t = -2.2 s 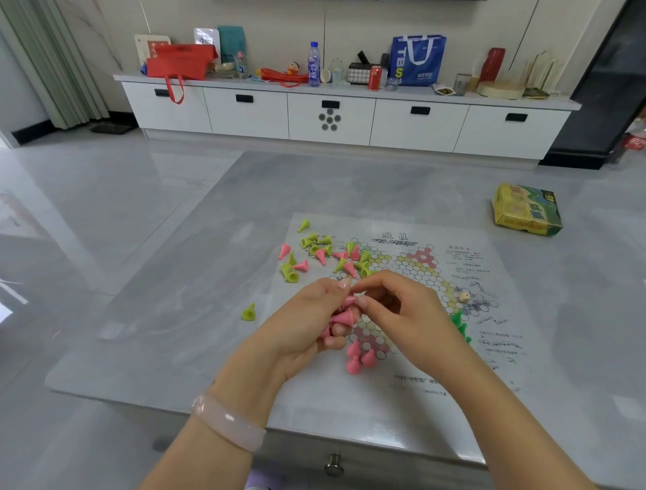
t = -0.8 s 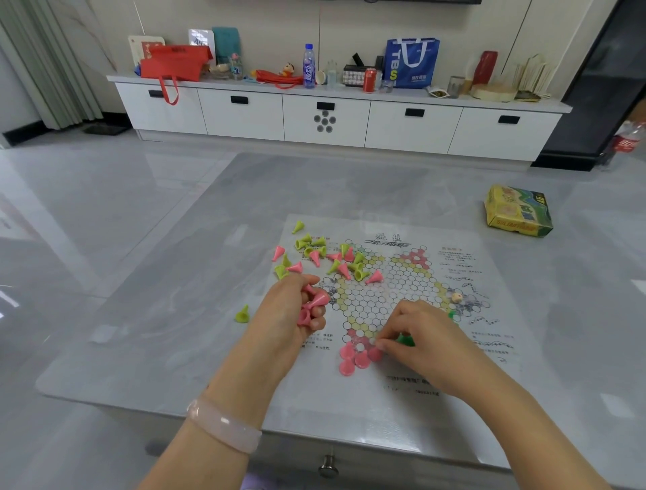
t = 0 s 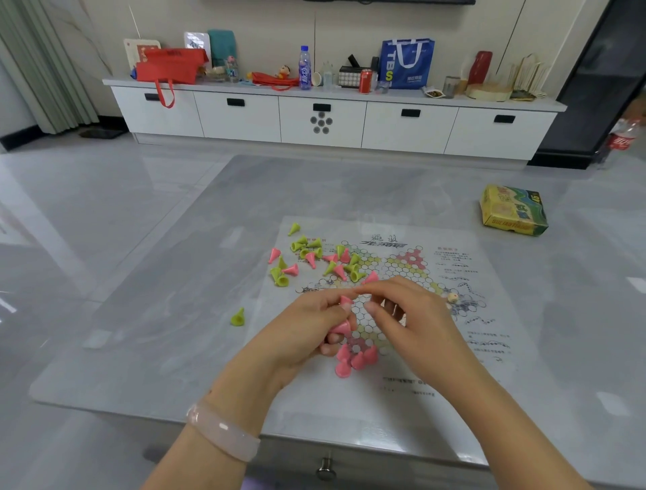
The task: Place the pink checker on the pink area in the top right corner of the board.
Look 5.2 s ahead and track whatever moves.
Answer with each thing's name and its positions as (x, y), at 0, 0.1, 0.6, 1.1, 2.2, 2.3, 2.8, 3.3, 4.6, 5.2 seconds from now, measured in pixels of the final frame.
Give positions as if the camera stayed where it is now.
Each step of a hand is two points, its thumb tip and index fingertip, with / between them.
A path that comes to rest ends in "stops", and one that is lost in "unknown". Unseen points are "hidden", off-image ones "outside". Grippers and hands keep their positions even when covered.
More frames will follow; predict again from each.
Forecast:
pink cone checker: (343, 354) (343, 354) (343, 354) (343, 354) (343, 354) (343, 354) (343, 354) (343, 354) (327, 338) hidden
pink cone checker: (345, 302) (346, 305) (351, 318) (349, 311) (356, 346) (357, 346) (357, 345) (357, 345) hidden hidden
left hand: (350, 304)/(370, 294) (351, 306)/(365, 305) (347, 317)/(358, 320) (343, 306)/(351, 315) (327, 294)/(339, 294) (331, 289)/(345, 298) (368, 316)/(346, 339) (366, 316)/(347, 336) (311, 323)/(307, 338) (339, 325)/(333, 316)
right hand: (364, 303)/(347, 290) (361, 311)/(337, 292) (359, 313)/(341, 308) (352, 312)/(342, 311) (354, 331)/(348, 342) (355, 327)/(349, 339) (351, 305)/(343, 310) (349, 306)/(346, 315) (324, 333)/(332, 327) (339, 325)/(337, 316)

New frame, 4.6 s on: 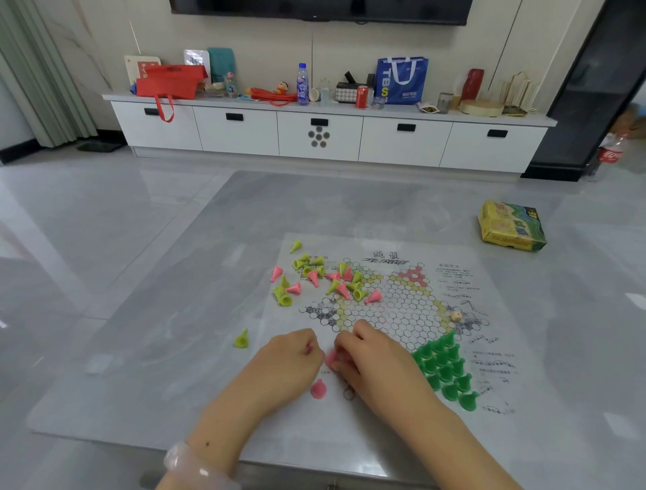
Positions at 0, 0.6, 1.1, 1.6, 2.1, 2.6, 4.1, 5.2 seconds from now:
pink cone checker: (318, 389) (318, 389) (318, 389) (318, 389) (318, 389) (318, 389) (433, 251) hidden
left hand: (316, 345)/(312, 360) (344, 346)/(338, 336) (341, 328)/(335, 326) (369, 323)/(361, 321) (373, 323)/(364, 320) (374, 322)/(364, 318) (374, 319)/(362, 304) (377, 327)/(364, 314)
right hand: (329, 355)/(337, 348) (344, 346)/(341, 336) (353, 331)/(345, 329) (426, 260)/(417, 264) (420, 271)/(417, 247) (425, 269)/(425, 259) (427, 254)/(428, 251) (399, 281)/(388, 271)

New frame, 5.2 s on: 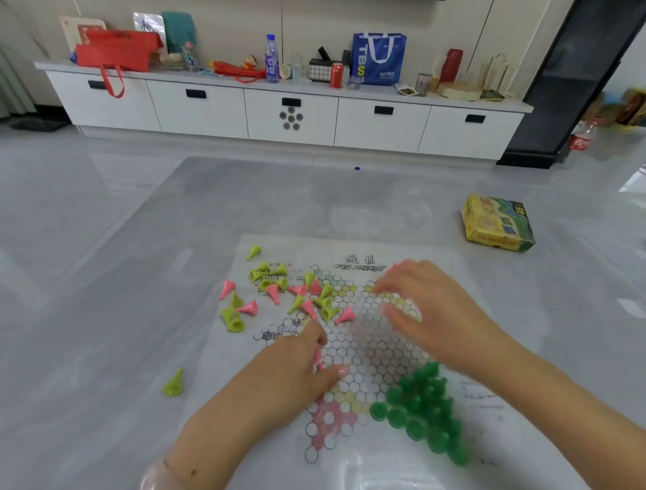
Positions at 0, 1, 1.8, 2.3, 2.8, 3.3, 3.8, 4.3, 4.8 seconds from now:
pink cone checker: hidden (315, 353) (311, 346) (308, 342) (293, 329) (297, 328) (295, 327) (297, 329) (315, 325)
pink cone checker: (317, 357) (322, 378) (322, 378) (322, 378) (328, 355) (395, 270) (393, 277) (394, 282) hidden
left hand: (348, 359)/(333, 338) (313, 340)/(326, 338) (324, 338)/(317, 344) (312, 320)/(309, 330) (305, 315)/(294, 323) (309, 312)/(300, 325) (308, 310)/(302, 322) (312, 312)/(302, 321) (334, 316)/(305, 318)
right hand: (376, 303)/(362, 288) (419, 273)/(424, 275) (409, 280)/(407, 282) (403, 283)/(404, 282) (320, 349)/(310, 335) (398, 259)/(401, 256) (391, 265)/(392, 269) (389, 270)/(387, 268) (320, 322)/(310, 315)

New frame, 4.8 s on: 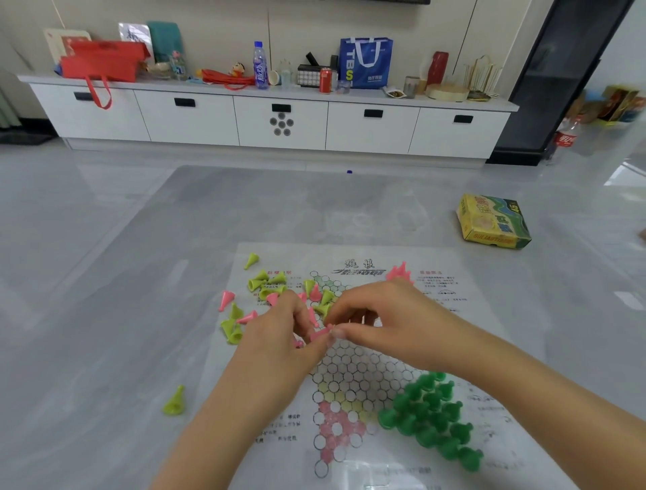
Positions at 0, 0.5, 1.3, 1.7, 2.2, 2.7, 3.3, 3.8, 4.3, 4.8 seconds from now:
pink cone checker: (319, 334) (378, 267) (383, 281) stops
pink cone checker: (348, 322) (348, 322) (348, 322) (348, 322) hidden hidden (385, 234) (416, 304) stops
pink cone checker: (248, 318) (248, 318) (248, 318) (231, 327) (207, 338) (181, 351) (225, 339) (275, 302) (274, 303) (303, 303)
pink cone checker: hidden hidden hidden hidden hidden hidden hidden (254, 330) (259, 330) (274, 333)
pink cone checker: hidden hidden hidden hidden hidden hidden hidden (259, 348) (261, 347) (291, 348)
left hand: (337, 325)/(309, 328) (298, 318)/(306, 324) (309, 325)/(327, 321) (270, 316)/(291, 307) (255, 313)/(258, 298) (187, 339)/(187, 320) (236, 321)/(243, 297) (276, 305)/(281, 299) (279, 303)/(284, 294) (314, 308)/(331, 304)
right hand: (324, 332)/(313, 324) (380, 252)/(377, 256) (382, 266)/(379, 271) (340, 297)/(338, 290) (221, 322)/(224, 313) (236, 326)/(232, 314) (378, 236)/(379, 230) (413, 304)/(412, 300) (409, 302)/(409, 297) (410, 295)/(412, 298)

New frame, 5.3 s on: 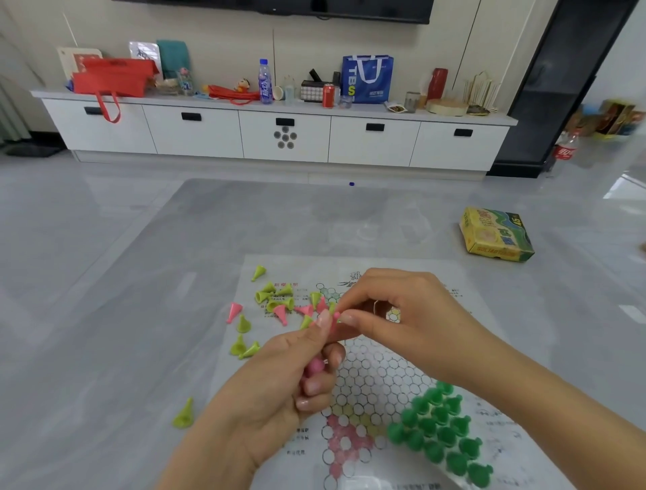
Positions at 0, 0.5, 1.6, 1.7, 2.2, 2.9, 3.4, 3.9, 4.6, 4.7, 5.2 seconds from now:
pink cone checker: (334, 321) (383, 276) (405, 309) stops
pink cone checker: (297, 349) (311, 352) (287, 326) (285, 327) (324, 330) (388, 281) (391, 303) (391, 302) hidden hidden hidden
pink cone checker: (315, 366) (317, 373) (280, 351) (279, 351) (293, 357) (313, 366) (301, 326) (278, 327) (266, 345) (273, 346) (271, 349)
left hand: (335, 313)/(356, 341) (329, 326)/(341, 320) (290, 305)/(308, 296) (288, 302)/(308, 295) (330, 326)/(334, 317) (312, 361)/(325, 325) (306, 311)/(308, 306) (282, 307)/(288, 310) (265, 316)/(277, 305) (266, 315)/(285, 306) (274, 354)/(281, 316)
right hand: (335, 315)/(325, 315) (386, 262)/(384, 274) (403, 293)/(400, 306) (401, 294)/(399, 306) (335, 299)/(325, 302) (392, 270)/(389, 277) (392, 291)/(391, 300) (390, 281)/(387, 287) (263, 311)/(261, 301) (265, 293)/(260, 286) (303, 271)/(290, 261)

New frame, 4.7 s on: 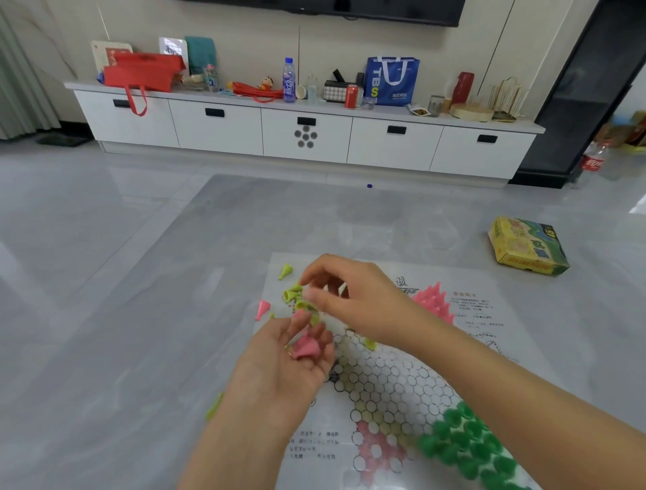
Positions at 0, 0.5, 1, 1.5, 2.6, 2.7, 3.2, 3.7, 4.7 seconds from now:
pink cone checker: (306, 348) (303, 350) (322, 322) (341, 326) (357, 331) (362, 333) (373, 334) (488, 320) (454, 336)
pink cone checker: hidden hidden (433, 283) (411, 297) (407, 304) stops
left hand: (300, 315)/(319, 308) (306, 355)/(314, 317) (338, 330)/(345, 308) (348, 318)/(368, 302) (368, 329)/(364, 322) (370, 327)/(368, 324) (374, 330)/(363, 324) (346, 344)/(367, 332) (346, 338)/(366, 325)
right hand: (301, 294)/(296, 287) (335, 273)/(322, 262) (426, 277)/(426, 275) (411, 284)/(406, 288) (400, 294)/(400, 291) (403, 289)/(397, 274) (368, 333)/(362, 336) (480, 319)/(482, 318) (441, 312)/(442, 318)

